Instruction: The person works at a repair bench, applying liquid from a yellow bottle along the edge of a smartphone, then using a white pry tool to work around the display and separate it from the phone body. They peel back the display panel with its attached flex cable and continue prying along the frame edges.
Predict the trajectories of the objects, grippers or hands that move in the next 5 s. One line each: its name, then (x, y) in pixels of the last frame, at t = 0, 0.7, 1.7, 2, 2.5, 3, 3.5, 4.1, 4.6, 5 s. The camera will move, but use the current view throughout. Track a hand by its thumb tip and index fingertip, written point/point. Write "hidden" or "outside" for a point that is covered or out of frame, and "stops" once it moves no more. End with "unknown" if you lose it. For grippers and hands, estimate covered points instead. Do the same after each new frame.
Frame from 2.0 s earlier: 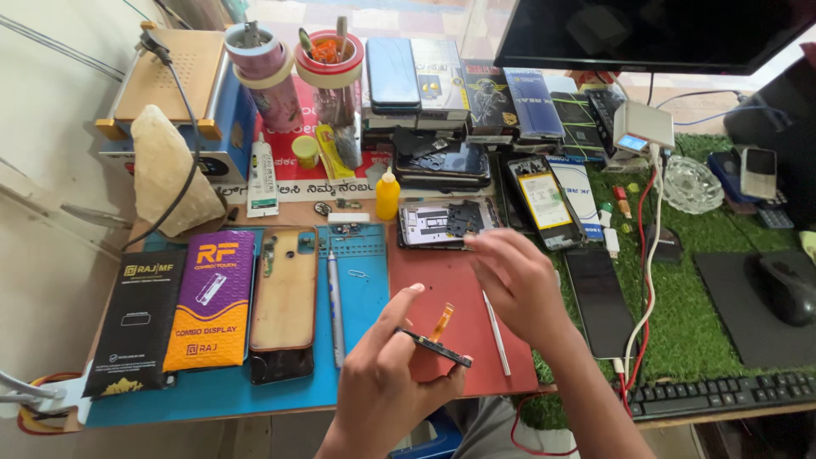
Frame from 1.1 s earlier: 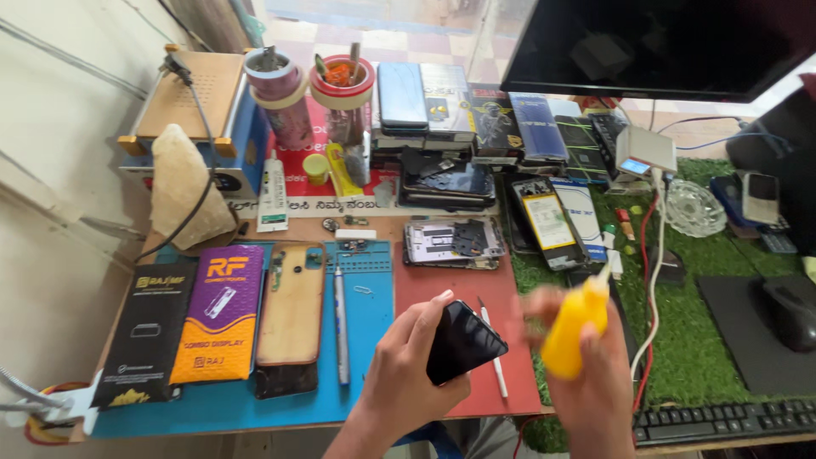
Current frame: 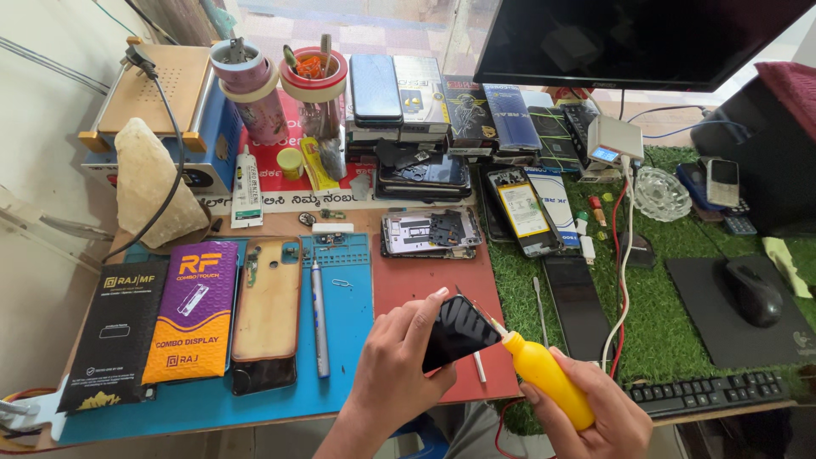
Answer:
yellow squeeze bottle: (549, 381) (549, 385) (551, 386) (551, 389) (557, 395) (560, 403) stops
black smartphone with orange flex cable: (456, 333) (457, 335) (456, 333) (454, 334) (450, 333) (444, 330) (444, 330) (442, 329) stops
left hand: (446, 362)/(442, 290) (447, 362)/(444, 292) (447, 361)/(442, 290) (447, 362)/(441, 291) (444, 361)/(436, 289) (441, 358)/(426, 285) (440, 356)/(426, 285) (439, 355)/(424, 283) (439, 353)/(422, 283) (439, 351)/(418, 279)
right hand: (532, 386)/(556, 352) (534, 388)/(558, 357) (535, 389)/(561, 359) (536, 392)/(561, 361) (541, 401)/(566, 368) (546, 412)/(567, 378) stops

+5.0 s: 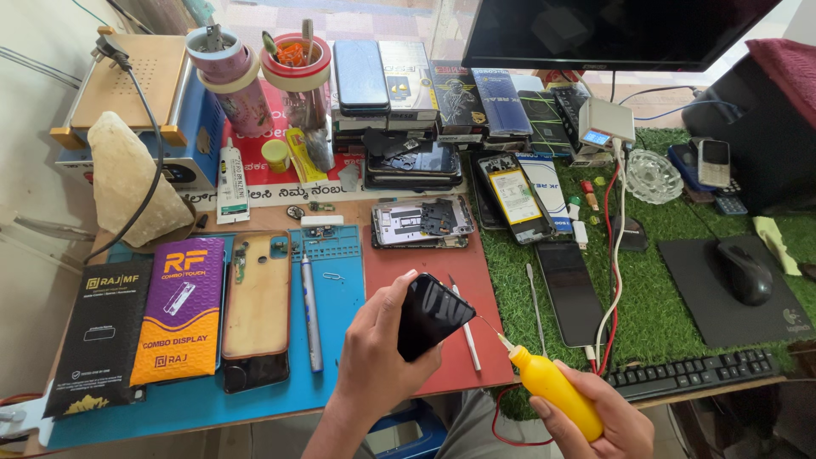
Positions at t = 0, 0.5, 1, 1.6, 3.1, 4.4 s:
yellow squeeze bottle: (556, 393) (548, 390) (500, 352) (496, 346) (500, 362) (509, 391)
black smartphone with orange flex cable: (431, 316) (414, 339) (415, 345) (418, 345) (414, 342) (410, 340)
left hand: (434, 341)/(410, 270) (446, 336)/(394, 285) (428, 328)/(393, 284) (433, 330)/(401, 290) (428, 325)/(397, 291) (421, 320)/(392, 290)
right hand: (543, 401)/(561, 367) (534, 403)/(553, 361) (485, 362)/(499, 324) (482, 356)/(493, 317) (487, 374)/(499, 334) (494, 405)/(508, 360)

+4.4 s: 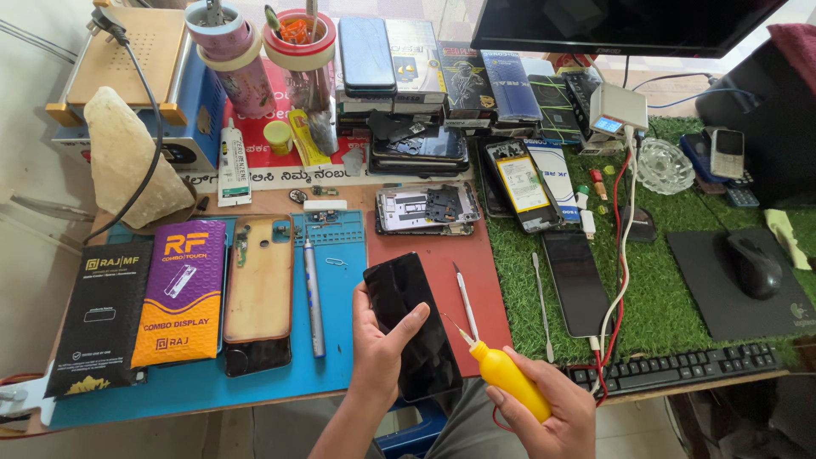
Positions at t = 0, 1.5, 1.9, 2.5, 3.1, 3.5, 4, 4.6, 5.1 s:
yellow squeeze bottle: (510, 380) (515, 400) (514, 397) (518, 401) (517, 407) (519, 414) (522, 423) (525, 432) (534, 442)
right hand: (495, 393)/(510, 349) (497, 411)/(511, 367) (495, 410)/(508, 364) (499, 413)/(512, 370) (500, 419)/(513, 376) (504, 427)/(516, 381) (506, 435)/(521, 388) (508, 442)/(523, 398) (517, 448)/(529, 408)

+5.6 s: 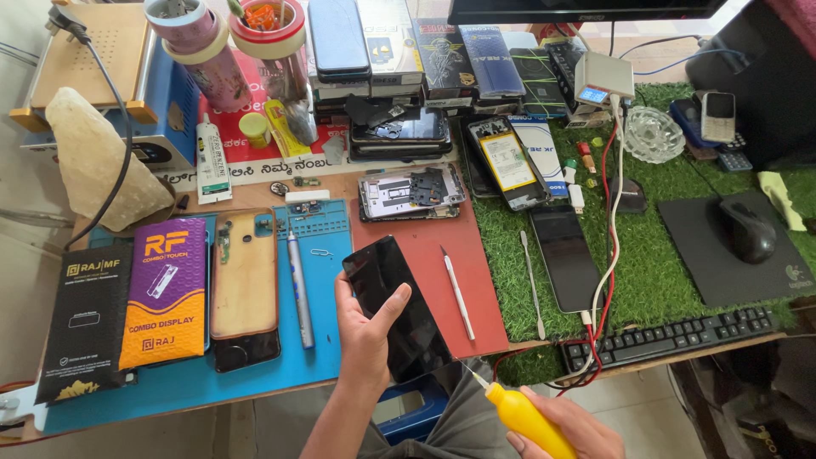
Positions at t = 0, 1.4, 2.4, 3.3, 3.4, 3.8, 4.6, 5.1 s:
yellow squeeze bottle: (529, 421) (479, 218) (471, 217) stops
black smartphone with orange flex cable: (396, 309) (399, 312) (422, 309) (439, 300) (440, 301) (436, 315) (434, 321) (433, 321)
white pry tool: (458, 293) (458, 293) (520, 308) (537, 287) (528, 281) (536, 301) (524, 342) (522, 349)
left hand: (405, 290)/(372, 259) (401, 289)/(374, 262) (427, 314)/(413, 268) (474, 346)/(412, 271) (479, 348)/(413, 269) (473, 328)/(410, 287) (470, 324)/(406, 298) (465, 323)/(406, 298)
right hand: (517, 429)/(528, 388) (470, 226)/(483, 204) (517, 317)/(513, 286) (511, 289)/(497, 271) (506, 283)/(492, 267) (504, 298)/(498, 283) (483, 327)/(484, 308) (482, 333)/(484, 313)

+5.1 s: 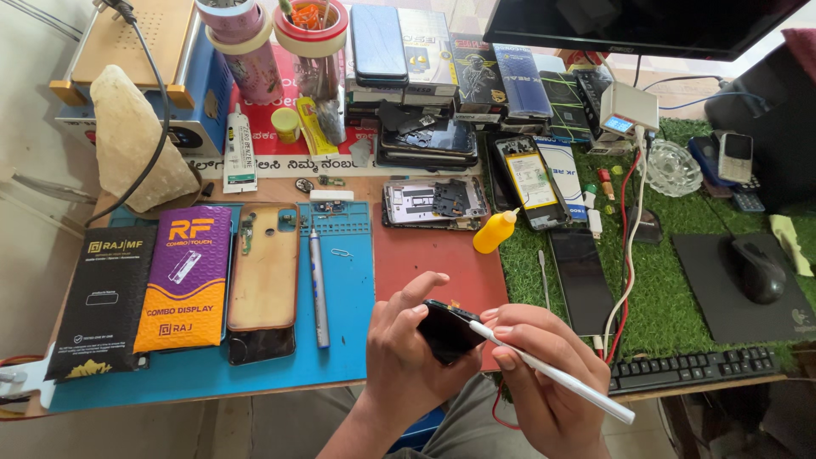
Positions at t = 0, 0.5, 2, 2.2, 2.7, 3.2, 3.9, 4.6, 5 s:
black smartphone with orange flex cable: (447, 331) (447, 331) (447, 344) (447, 344) (446, 345) (447, 356) (447, 360) (442, 360) (442, 367)
white pry tool: (546, 368) (541, 363) (554, 371) (555, 375) (504, 406) (549, 346) (540, 331) (540, 392) (532, 414)
left hand: (478, 337)/(425, 307) (479, 333)/(422, 304) (495, 354)/(421, 328) (495, 355)/(422, 326) (488, 350)/(424, 324) (482, 365)/(421, 335) (475, 370)/(421, 347) (486, 373)/(417, 338) (488, 378)/(419, 348)
right hand: (499, 349)/(503, 329) (489, 339)/(495, 324) (503, 363)/(501, 343) (503, 366)/(502, 343) (473, 383)/(488, 366) (506, 349)/(498, 341) (502, 343)/(492, 333) (482, 380)/(488, 362) (468, 389)/(480, 372)

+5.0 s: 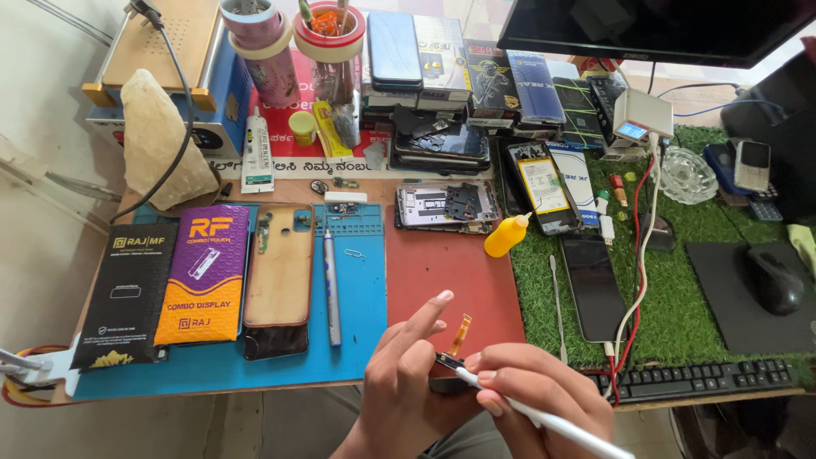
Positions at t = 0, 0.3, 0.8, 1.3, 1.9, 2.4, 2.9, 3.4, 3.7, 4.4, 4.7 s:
white pry tool: (542, 417) (464, 388) (458, 396) (546, 416) (504, 419) (466, 394) (502, 420) (558, 374) (552, 354) (541, 334) (528, 384)
left hand: (497, 381)/(429, 349) (478, 355)/(425, 349) (471, 354)/(427, 351) (503, 385)/(432, 356) (499, 373)/(432, 356) (482, 361)/(427, 350) (494, 370)/(433, 358) (505, 378)/(435, 357) (500, 372)/(429, 356) (490, 375)/(432, 366) (490, 363)/(439, 371)
right hand: (477, 390)/(490, 374) (462, 408)/(477, 394) (448, 424)/(459, 414) (482, 394)/(492, 381) (487, 413)/(498, 394) (463, 419)/(471, 406) (477, 404)/(493, 391) (504, 374)/(501, 367) (509, 362)/(500, 359) (501, 351)/(495, 345) (471, 376)/(481, 357)

